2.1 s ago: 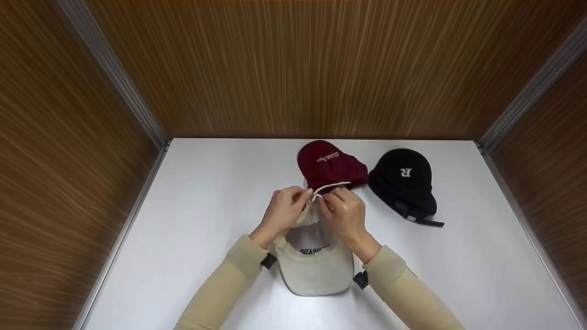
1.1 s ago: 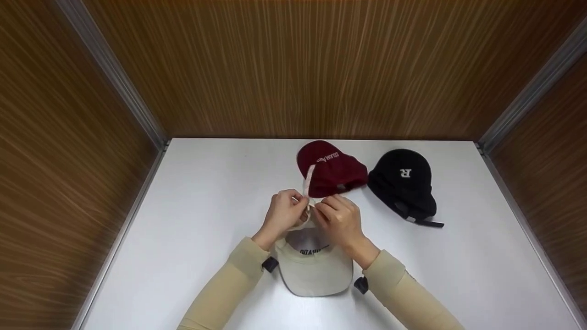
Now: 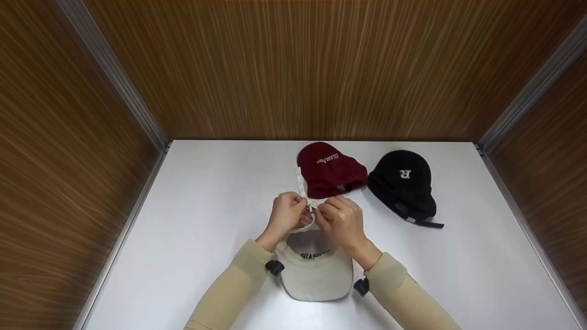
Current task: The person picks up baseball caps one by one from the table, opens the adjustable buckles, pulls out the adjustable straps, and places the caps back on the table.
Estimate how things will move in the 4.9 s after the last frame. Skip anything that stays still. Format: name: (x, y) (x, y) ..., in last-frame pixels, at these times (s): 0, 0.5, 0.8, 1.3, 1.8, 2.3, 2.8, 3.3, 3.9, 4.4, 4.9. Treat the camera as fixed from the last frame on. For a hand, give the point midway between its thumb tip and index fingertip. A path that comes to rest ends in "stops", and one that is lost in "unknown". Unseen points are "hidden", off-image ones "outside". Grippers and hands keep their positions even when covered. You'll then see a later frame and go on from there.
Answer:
left hand: (312, 202) (310, 200) (312, 200) (313, 200) (304, 196) (306, 199) (315, 214) (319, 221) (318, 218) (309, 221) (303, 223)
right hand: (323, 207) (325, 205) (326, 204) (327, 203) (331, 204) (333, 203) (332, 204) (327, 208) (329, 208) (335, 199) (339, 197)

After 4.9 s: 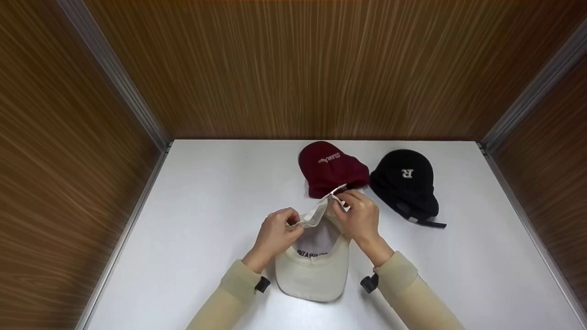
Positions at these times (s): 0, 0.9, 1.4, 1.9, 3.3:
left hand: (304, 223) (306, 219) (299, 214) (290, 208) (294, 196)
right hand: (340, 197) (341, 196) (346, 193) (346, 195) (359, 208)

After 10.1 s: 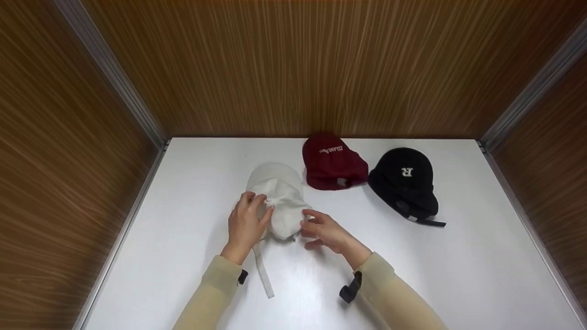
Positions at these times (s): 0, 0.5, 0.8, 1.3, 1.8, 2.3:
white baseball cap: (277, 202) (269, 188) (266, 182) (261, 175) stops
left hand: (275, 200) (266, 184) (264, 178) (258, 170) stops
right hand: (307, 215) (300, 201) (295, 196) (290, 193) (294, 194) (305, 190)

